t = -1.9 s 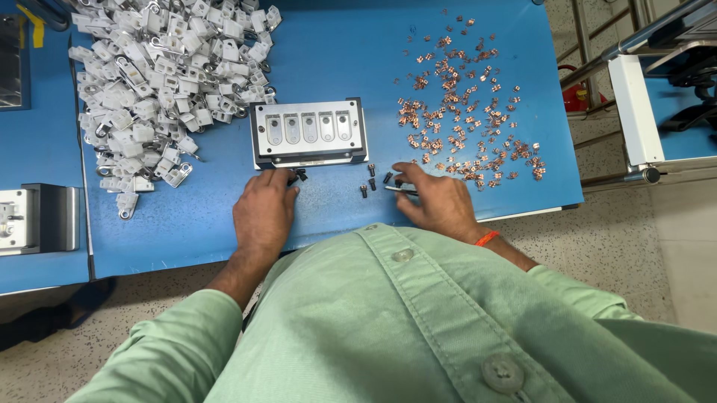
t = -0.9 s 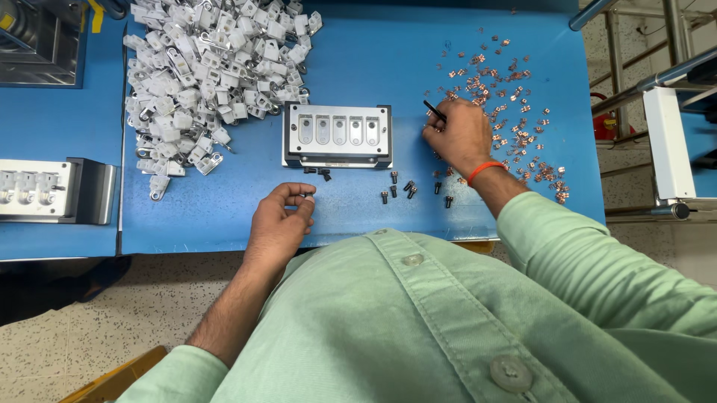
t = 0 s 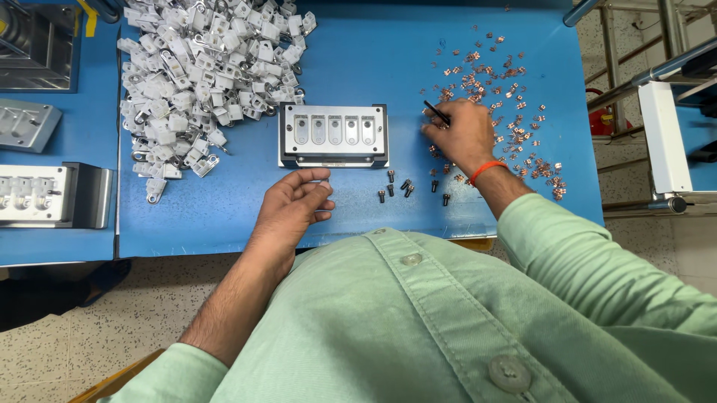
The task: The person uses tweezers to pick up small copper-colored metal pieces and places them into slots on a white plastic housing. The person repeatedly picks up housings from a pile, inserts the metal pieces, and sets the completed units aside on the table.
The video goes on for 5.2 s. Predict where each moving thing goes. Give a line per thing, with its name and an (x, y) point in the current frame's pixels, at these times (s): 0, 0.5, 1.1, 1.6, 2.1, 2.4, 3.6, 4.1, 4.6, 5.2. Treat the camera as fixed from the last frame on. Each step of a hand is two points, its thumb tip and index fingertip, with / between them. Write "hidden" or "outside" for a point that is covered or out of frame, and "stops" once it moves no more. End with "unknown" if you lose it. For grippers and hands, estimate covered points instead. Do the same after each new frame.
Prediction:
black tweezers: (437, 113) (425, 95) (400, 127) (408, 137) (419, 142) (426, 137) (423, 168) (437, 89) (420, 95) (424, 155)
small black pin: (322, 178) (338, 165) (359, 150) (361, 149) (367, 147) (369, 145) hidden (411, 171) stops
small black pin: hidden hidden hidden hidden hidden hidden (321, 176) (325, 169) (330, 160) (376, 152)
small copper clip: hidden (396, 106) (362, 141) (367, 144) (372, 143) (372, 140) hidden hidden hidden hidden
small copper clip: hidden hidden hidden hidden hidden hidden hidden hidden (389, 115) (379, 149)
left hand: (327, 187)/(330, 177) (336, 173)/(338, 161) (360, 162)/(349, 146) (358, 161)/(347, 146) (362, 159)/(371, 134) (364, 157)/(365, 134) (319, 192)/(313, 174) (325, 194)/(323, 184) (320, 167)/(327, 154) (362, 156)/(372, 150)
right hand: (426, 128)/(431, 115) (402, 113)/(401, 112) (373, 146)/(365, 139) (373, 150)/(367, 139) (377, 153)/(379, 134) (380, 150)/(383, 129) (416, 180)/(415, 165) (424, 104)/(435, 98) (391, 118)/(392, 111) (387, 162)/(388, 143)

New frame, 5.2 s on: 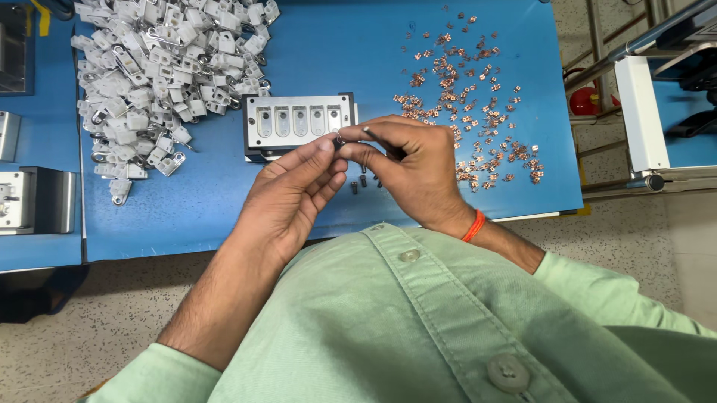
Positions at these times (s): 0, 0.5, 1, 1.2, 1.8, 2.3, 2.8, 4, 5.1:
black tweezers: (383, 142) (392, 166) (405, 181) (432, 189) (406, 156) (425, 119) (381, 104) (333, 132) (319, 152)
small black pin: (338, 142) (365, 157) (408, 183) (420, 191) stops
small black pin: hidden hidden (268, 170) (268, 170) (256, 167) (261, 180) (261, 187) (286, 153) hidden
small copper clip: hidden hidden hidden hidden hidden hidden (371, 116) (295, 140) hidden
left hand: (324, 147)/(335, 141) (351, 166)/(359, 168) (347, 192)/(346, 186) (282, 181)/(251, 172) (272, 171)/(248, 174) (272, 179)/(257, 184) (275, 189)/(260, 195) (276, 147)/(296, 138) (273, 134)/(296, 136)
right hand: (346, 151)/(346, 132) (373, 171)/(374, 154) (391, 194)/(395, 177) (421, 199)/(423, 184) (406, 163)/(403, 155) (404, 120)/(417, 124) (374, 123)/(375, 104) (298, 147)/(300, 131) (296, 164)/(289, 145)

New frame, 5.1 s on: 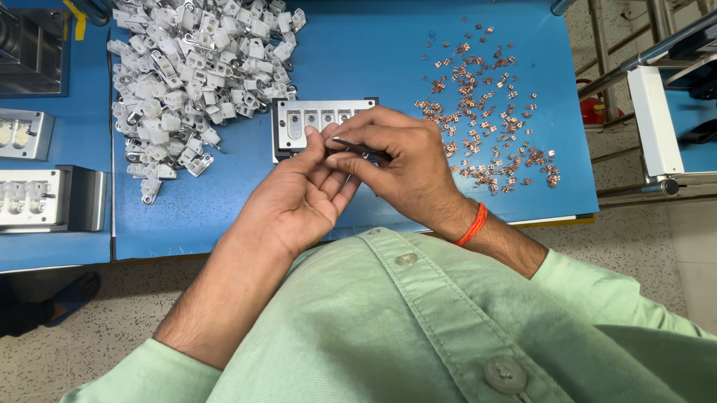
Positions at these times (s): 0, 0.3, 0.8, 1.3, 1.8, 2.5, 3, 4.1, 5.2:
black tweezers: (361, 148) (359, 143) (374, 113) (438, 137) (412, 125) (409, 120) (377, 136) (403, 124) (378, 84)
white plastic housing: (199, 165) (199, 165) (199, 165) (199, 165) (199, 165) (199, 165) (199, 165) (204, 164) (326, 137)
small black pin: hidden hidden (346, 158) (383, 161) (421, 164) stops
small black pin: (303, 171) (303, 171) (303, 171) (303, 171) hidden hidden (338, 156) (369, 135) (336, 133)
small copper clip: (392, 128) (392, 128) (392, 128) (392, 128) (392, 128) (379, 133) (341, 153) hidden hidden
left hand: (312, 130)/(332, 133) (311, 131)/(336, 139) (337, 136)/(356, 150) (302, 182)/(285, 171) (299, 178)/(266, 169) (306, 180)/(305, 172) (323, 148)/(345, 154) (216, 169)/(184, 167) (353, 153)/(338, 67)
right hand: (338, 159)/(333, 141) (336, 166)/(333, 141) (343, 174)/(352, 123) (417, 150)/(421, 133) (399, 143)/(399, 126) (383, 142)/(381, 134) (345, 161)/(348, 148) (375, 142)/(364, 129) (345, 145)/(337, 129)

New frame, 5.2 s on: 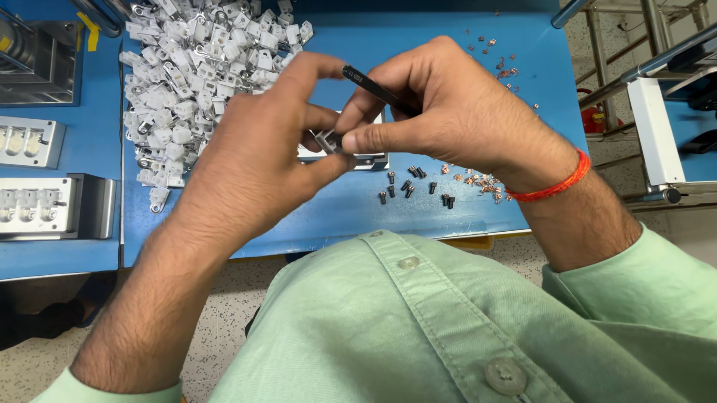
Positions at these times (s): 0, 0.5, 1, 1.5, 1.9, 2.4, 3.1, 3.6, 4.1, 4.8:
black tweezers: (381, 92) (384, 106) (456, 64) (447, 53) (471, 44) (470, 142) (439, 170) (457, 111) (436, 107) (437, 48)
white plastic housing: (329, 142) (355, 150) (345, 117) (360, 122) (322, 111) (301, 125) stops
white plastic housing: hidden hidden hidden hidden hidden (224, 141) (224, 141) (276, 139) (371, 128) (373, 133)
small black pin: (432, 188) (432, 188) (432, 188) (432, 188) (432, 188) (432, 188) (427, 146) (423, 115) (388, 112) hidden
left hand: (356, 158)/(342, 75) (356, 164)/(363, 73) (358, 136)/(352, 95) (380, 136)/(369, 98) (338, 124)/(327, 98) (310, 138)/(299, 114) (247, 150)/(222, 132) (287, 147)/(279, 132) (389, 140)/(378, 116) (388, 151)/(379, 120)
right hand: (348, 150)/(340, 135) (366, 142)/(359, 117) (470, 24)/(453, 28) (422, 63)/(436, 61) (468, 42)/(475, 43) (463, 154)/(454, 143) (430, 186)/(438, 183) (422, 130)/(425, 112) (382, 126)/(389, 106) (421, 80)/(409, 62)

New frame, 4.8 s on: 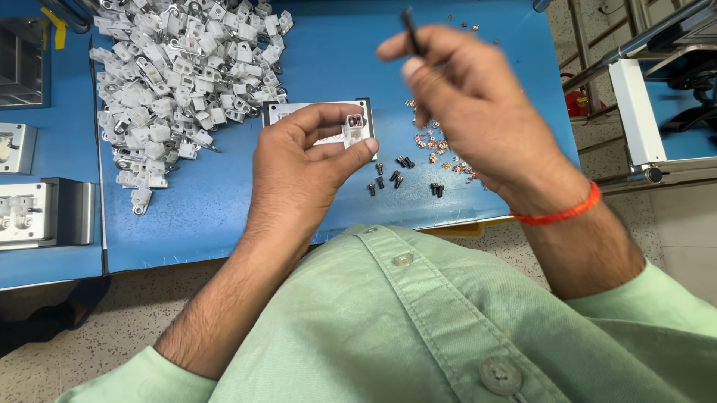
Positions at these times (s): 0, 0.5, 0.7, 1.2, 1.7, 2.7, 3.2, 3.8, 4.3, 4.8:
black tweezers: (414, 39) (441, 65) (432, 70) (465, 60) (465, 170) (455, 177) (438, 91) (434, 100) (453, 53) (450, 56)
white plastic housing: (355, 129) (358, 129) (360, 132) (310, 123) (295, 120) (300, 125) stops
white plastic housing: hidden hidden hidden hidden (180, 148) (167, 144) (331, 132) (355, 128) (355, 129) (363, 129)
small black pin: (440, 190) (440, 190) (440, 190) (440, 190) (440, 190) (440, 184) (373, 97) (365, 116) hidden hidden
left hand: (371, 147)/(360, 116) (371, 146)/(363, 112) (377, 146)/(368, 110) (325, 133)/(310, 109) (306, 133)/(293, 106) (180, 150)/(169, 137) (343, 147)/(337, 109) (366, 150)/(372, 108) (371, 153)/(369, 110) (378, 149)/(377, 107)
right hand: (399, 73)/(387, 55) (427, 65)/(441, 66) (410, 75)/(424, 69) (457, 57)/(463, 47) (450, 168)/(445, 158) (440, 188)/(443, 180) (384, 114)/(384, 83) (362, 133)/(366, 107) (477, 23)/(469, 28) (439, 47)/(451, 53)

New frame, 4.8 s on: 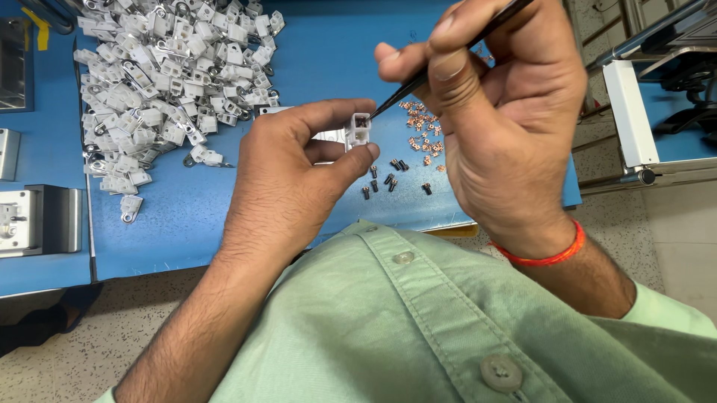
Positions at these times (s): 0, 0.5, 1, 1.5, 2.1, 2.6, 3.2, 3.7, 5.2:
black tweezers: (448, 56) (491, 60) (456, 168) (438, 176) (442, 119) (428, 130) (455, 63) (446, 82) (505, 75)
white plastic housing: (360, 130) (325, 115) (313, 121) (315, 127) (315, 127) hidden hidden hidden hidden
white plastic housing: (208, 157) (208, 157) (208, 157) (208, 156) (307, 147) (366, 144) (367, 149) (375, 152) (356, 114)
small black pin: (427, 188) (427, 188) (427, 188) (433, 180) (404, 118) (377, 136) hidden hidden hidden
left hand: (375, 149)/(374, 108) (335, 127)/(326, 107) (321, 136)/(310, 114) (225, 152)/(188, 152) (318, 166)/(308, 135) (375, 154)/(368, 115) (372, 163)/(366, 126) (380, 165)/(377, 124) (358, 125)/(349, 102)
right hand: (436, 48)/(449, 53) (494, 33)/(494, 33) (435, 179)/(439, 171) (427, 189)/(432, 181) (396, 132)/(392, 110) (366, 138)/(374, 118) (476, 40)/(483, 22) (437, 77)/(452, 82) (515, 55)/(523, 44)

